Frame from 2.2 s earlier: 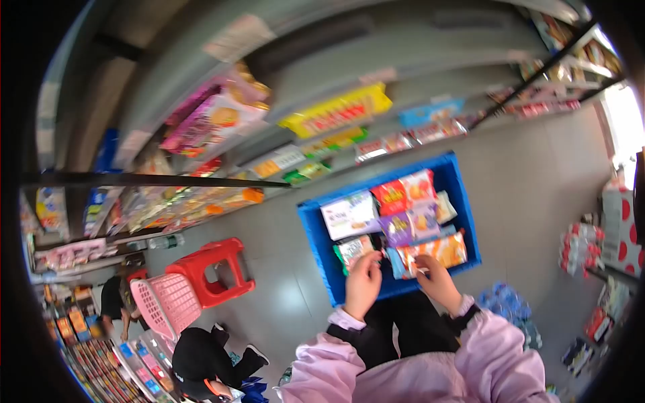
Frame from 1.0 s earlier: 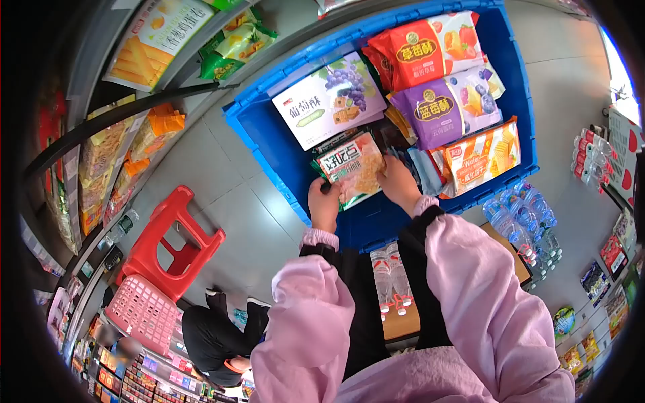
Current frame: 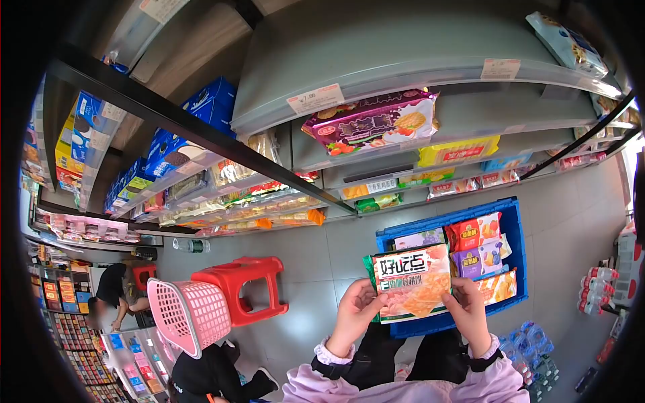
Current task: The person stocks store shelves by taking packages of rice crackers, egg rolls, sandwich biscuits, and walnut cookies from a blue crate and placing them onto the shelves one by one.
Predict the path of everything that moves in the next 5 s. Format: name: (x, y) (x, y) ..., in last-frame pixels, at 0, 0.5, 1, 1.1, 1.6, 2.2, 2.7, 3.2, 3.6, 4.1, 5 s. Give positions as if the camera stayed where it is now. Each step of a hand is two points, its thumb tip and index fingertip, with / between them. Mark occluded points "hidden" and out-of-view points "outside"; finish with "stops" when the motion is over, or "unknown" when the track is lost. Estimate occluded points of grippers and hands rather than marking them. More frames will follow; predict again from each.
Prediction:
green-edged walnut cookie pack: (410, 282) (395, 316) (411, 351) (415, 350) (428, 318) (407, 267) (366, 220) (301, 30) (301, 43) (301, 43) (301, 51)
left hand: (385, 298)/(380, 281) (359, 328)/(356, 310) (355, 374)/(349, 342) (359, 376)/(353, 343) (383, 336)/(378, 306) (368, 290)/(362, 256) (319, 257)/(300, 211) (257, 54)/(246, 42) (263, 53)/(257, 47) (254, 58)/(251, 48) (369, 278)/(375, 262)
right hand: (445, 297)/(448, 284) (434, 335)/(439, 317) (463, 375)/(476, 349) (466, 374)/(478, 348) (473, 344)/(481, 320) (445, 296)/(450, 272) (431, 268)/(436, 226) (357, 23)/(371, 18) (347, 46)/(353, 33) (358, 42)/(361, 31) (466, 260)/(467, 243)

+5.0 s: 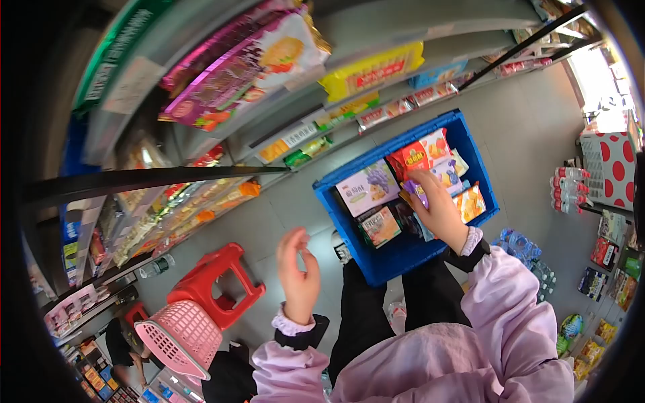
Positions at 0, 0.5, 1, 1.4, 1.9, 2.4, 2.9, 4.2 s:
green-edged walnut cookie pack: (381, 227) (381, 227) (378, 226) (386, 242) (367, 283) (326, 297) (273, 269) (99, 31)
left hand: (305, 254)/(303, 235) (369, 237)/(369, 232) (374, 236)/(371, 235) (379, 253)/(374, 251) (334, 314)/(326, 294) (292, 321)/(287, 302) (235, 306)/(230, 280) unknown
right hand: (416, 198)/(412, 179) (398, 238)/(395, 233) (393, 226)/(393, 221) (407, 242)/(408, 237) (427, 314)/(431, 285) (380, 333)/(382, 308) (341, 316)/(345, 278) unknown

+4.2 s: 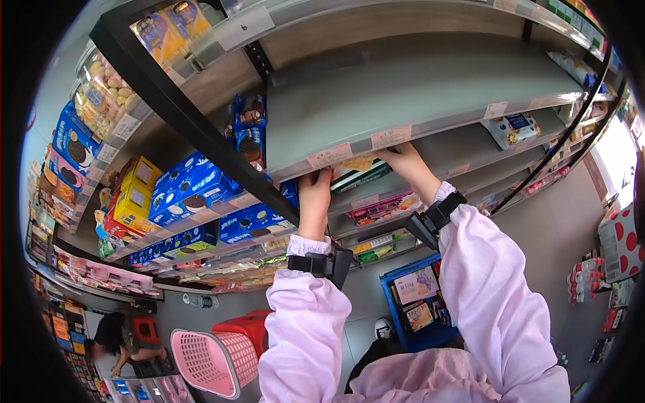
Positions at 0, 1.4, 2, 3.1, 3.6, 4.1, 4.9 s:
green-edged walnut cookie pack: (361, 178) hidden (393, 226) (395, 90) (392, 98) (396, 97) (389, 92)
green-edged walnut cookie pack: (355, 164) (366, 180) (403, 264) (376, 51) (379, 62) stops
left hand: (327, 165)/(327, 158) (336, 189)/(335, 188) (380, 294)/(372, 280) (344, 68)/(340, 75) (342, 70)/(342, 83) (344, 67)/(347, 75) (337, 61)/(341, 69)
right hand: (376, 149)/(376, 145) (400, 172)/(395, 164) (439, 278)/(441, 255) (428, 53)/(422, 56) (423, 58)/(425, 68) (424, 57)/(422, 68) (406, 52)/(409, 63)

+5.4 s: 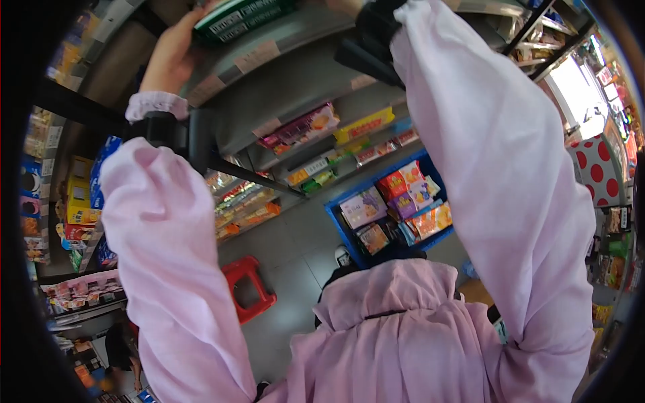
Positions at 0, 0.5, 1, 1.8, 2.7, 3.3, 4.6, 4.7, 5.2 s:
green-edged walnut cookie pack: (373, 239) (373, 239) (373, 239) (373, 239) (373, 239) (376, 240) outside outside outside

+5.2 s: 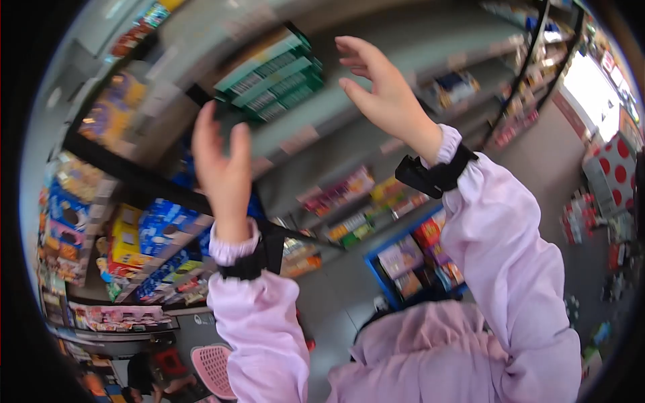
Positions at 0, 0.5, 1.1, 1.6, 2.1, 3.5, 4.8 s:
green-edged walnut cookie pack: (408, 285) (408, 285) (405, 283) (419, 283) (384, 220) (283, 93) (283, 93)
left hand: (244, 130)/(219, 109) (400, 286)/(399, 279) (405, 286)/(400, 285) (415, 291)/(411, 287) (372, 267)/(345, 247) (333, 240)/(320, 216) (405, 288)/(403, 285)
right hand: (347, 87)/(344, 49) (432, 282)/(431, 278) (415, 282)/(416, 275) (433, 283)/(434, 272) (418, 243)/(432, 203) (390, 186)/(384, 151) (418, 282)/(417, 278)

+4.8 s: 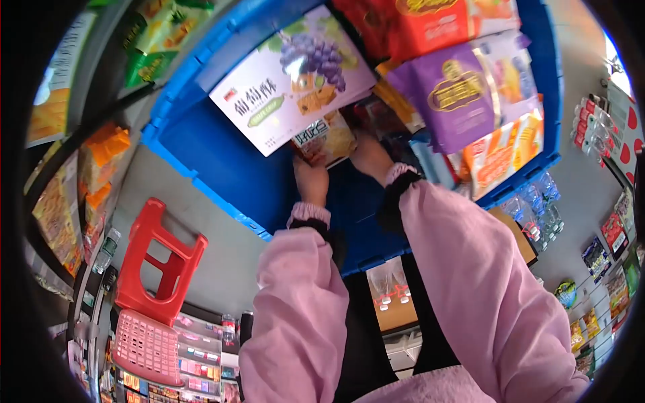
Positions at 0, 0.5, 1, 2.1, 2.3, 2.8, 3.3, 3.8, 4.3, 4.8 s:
right hand: (352, 148)/(350, 133) (350, 162)/(357, 147) unknown

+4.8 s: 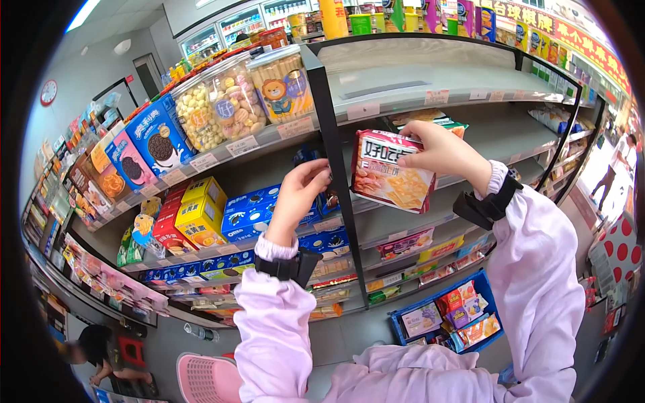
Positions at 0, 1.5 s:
red-edged cookie pack: (393, 171) (353, 144)
left hand: (325, 174)/(327, 161) (341, 144)/(340, 140)
right hand: (402, 162)/(405, 138) (372, 170)/(385, 145)

